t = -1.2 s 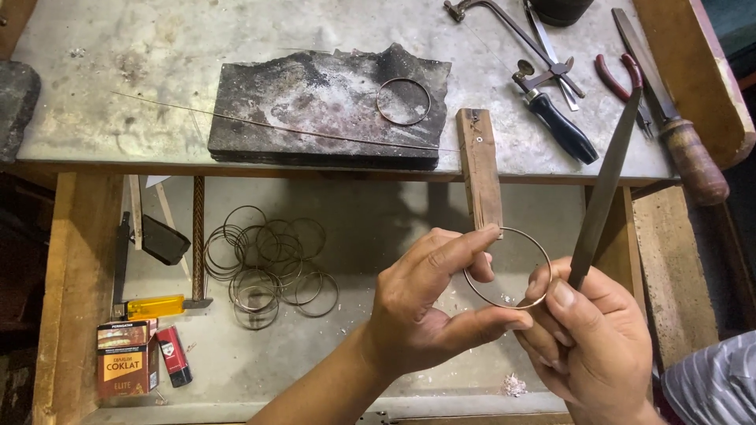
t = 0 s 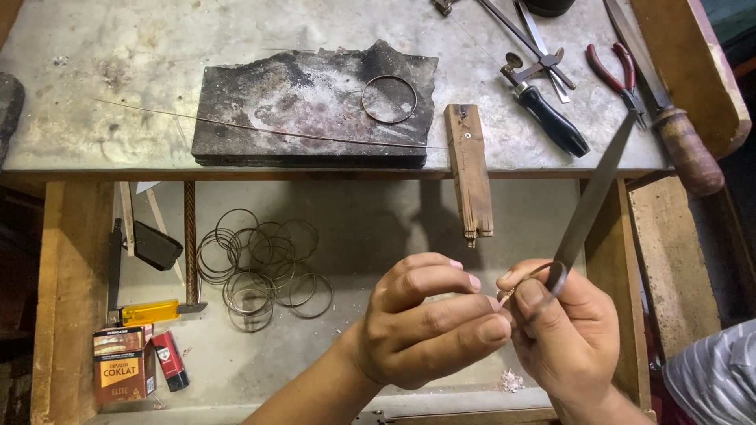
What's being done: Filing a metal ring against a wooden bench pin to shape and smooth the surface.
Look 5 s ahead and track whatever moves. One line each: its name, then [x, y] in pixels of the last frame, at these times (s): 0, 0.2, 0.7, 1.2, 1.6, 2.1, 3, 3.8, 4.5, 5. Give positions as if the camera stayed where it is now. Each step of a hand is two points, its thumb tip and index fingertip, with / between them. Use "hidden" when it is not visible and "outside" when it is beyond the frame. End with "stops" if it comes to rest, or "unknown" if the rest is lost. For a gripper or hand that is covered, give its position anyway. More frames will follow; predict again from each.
thin metal ring: [532, 289] [545, 309] [494, 279] [500, 258] [496, 250] [496, 252] [477, 213] stops
long dark metal file: [594, 198] [601, 200] [544, 197] [559, 190] [576, 189] [578, 187] [503, 233] [495, 231] stops
left hand: [480, 330]/[500, 326] [486, 329]/[503, 325] [489, 323]/[524, 321] [495, 295]/[477, 251] [502, 295]/[477, 212] [506, 292]/[484, 216] [482, 238]/[474, 188] [483, 238]/[481, 184] stops
right hand: [528, 287]/[503, 286] [531, 287]/[506, 283] [511, 275]/[500, 281] [521, 270]/[499, 267] [532, 274]/[515, 278] [533, 270]/[518, 273] [525, 295]/[522, 263] [526, 281]/[512, 250] stops

